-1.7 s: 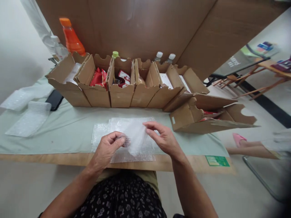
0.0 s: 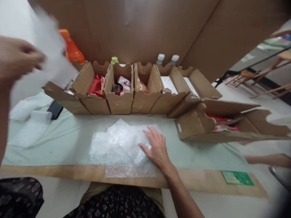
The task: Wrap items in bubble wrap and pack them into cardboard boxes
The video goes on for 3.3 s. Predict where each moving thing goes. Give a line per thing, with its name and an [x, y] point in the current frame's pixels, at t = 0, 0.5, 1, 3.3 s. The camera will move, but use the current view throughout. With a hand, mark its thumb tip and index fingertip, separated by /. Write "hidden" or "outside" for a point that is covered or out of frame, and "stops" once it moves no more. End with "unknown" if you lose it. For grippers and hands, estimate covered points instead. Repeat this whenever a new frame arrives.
stack of bubble wrap sheets: [123, 153] [123, 153] [131, 152] [31, 113]
small bubble wrap sheet: hidden [130, 159] [122, 163] hidden
right hand: [142, 143]/[142, 133] [153, 156]/[153, 144] [141, 160]/[139, 151] [142, 159]/[142, 153]

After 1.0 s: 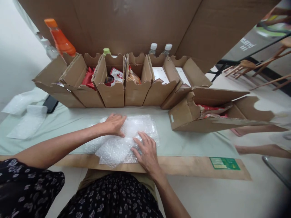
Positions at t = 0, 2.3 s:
stack of bubble wrap sheets: [125, 140] [27, 105]
left hand: [123, 136]/[125, 121] [66, 116]/[68, 114]

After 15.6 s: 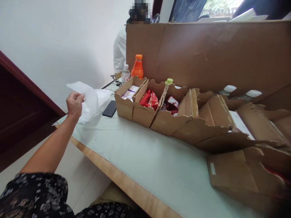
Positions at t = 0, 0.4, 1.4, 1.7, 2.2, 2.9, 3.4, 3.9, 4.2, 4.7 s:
narrow bubble wrap pouch: [86, 97] [130, 147] [173, 184] [170, 180] [169, 197] [178, 194] [166, 183] [169, 185] [168, 180] [166, 185]
left hand: [84, 96]/[83, 97] [119, 142]/[118, 140] [169, 167]/[164, 165] [165, 173]/[155, 153] [150, 196]/[156, 183] [153, 181]/[158, 187] [139, 168]/[145, 172] [150, 153]/[161, 153] [147, 214]/[159, 193] [150, 196]/[152, 192]

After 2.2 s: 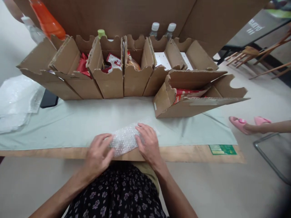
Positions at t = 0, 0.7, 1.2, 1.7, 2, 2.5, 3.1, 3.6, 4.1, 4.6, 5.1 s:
narrow bubble wrap pouch: [126, 139] [134, 134] [126, 132] [127, 133] [123, 130] [123, 134] [123, 133] [124, 133] [124, 134] [123, 130] [117, 139]
left hand: [111, 147]/[114, 136] [112, 137]/[118, 138] [102, 135]/[109, 134] [109, 118]/[118, 114] [113, 159]/[119, 141] [114, 147]/[116, 144] [115, 147]/[117, 139] [115, 142]/[118, 137] [118, 144]/[119, 137] [117, 132]/[118, 127] [117, 141]/[113, 126]
right hand: [136, 134]/[132, 127] [148, 143]/[148, 137] [147, 142]/[143, 140] [128, 157]/[121, 158] [119, 151]/[114, 148] [128, 148]/[126, 138] [131, 153]/[125, 150] [132, 143]/[130, 139] [132, 142]/[128, 140] [131, 139]/[126, 134] [126, 145]/[124, 141]

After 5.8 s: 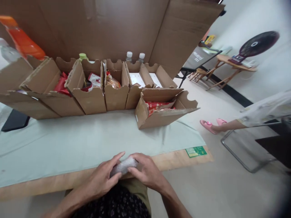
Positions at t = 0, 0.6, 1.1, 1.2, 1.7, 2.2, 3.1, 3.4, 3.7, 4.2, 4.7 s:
open cardboard box of snacks: [164, 109] [167, 110] [167, 105] [167, 105] [168, 105] [156, 121] [155, 129] [173, 131] [174, 131] [194, 114] [179, 91]
narrow bubble wrap pouch: [124, 166] [196, 103] [154, 122] [154, 122] [171, 144] stops
left hand: [118, 172]/[124, 152] [147, 120]/[154, 122] [144, 121]/[152, 121] [143, 121]/[152, 121] [140, 127]/[140, 108] [137, 148]/[131, 132] [139, 184]/[134, 148] [140, 172]/[149, 160] [149, 161]/[150, 139] [161, 146]/[168, 131] [151, 148]/[160, 142]
right hand: [131, 166]/[129, 164] [199, 100]/[201, 93] [158, 115]/[159, 118] [158, 115]/[158, 118] [205, 104]/[205, 101] [169, 138]/[171, 130] [172, 130]/[171, 123] [190, 150]/[184, 137] [161, 162]/[161, 156] [186, 131]/[188, 128] [173, 105]/[172, 101]

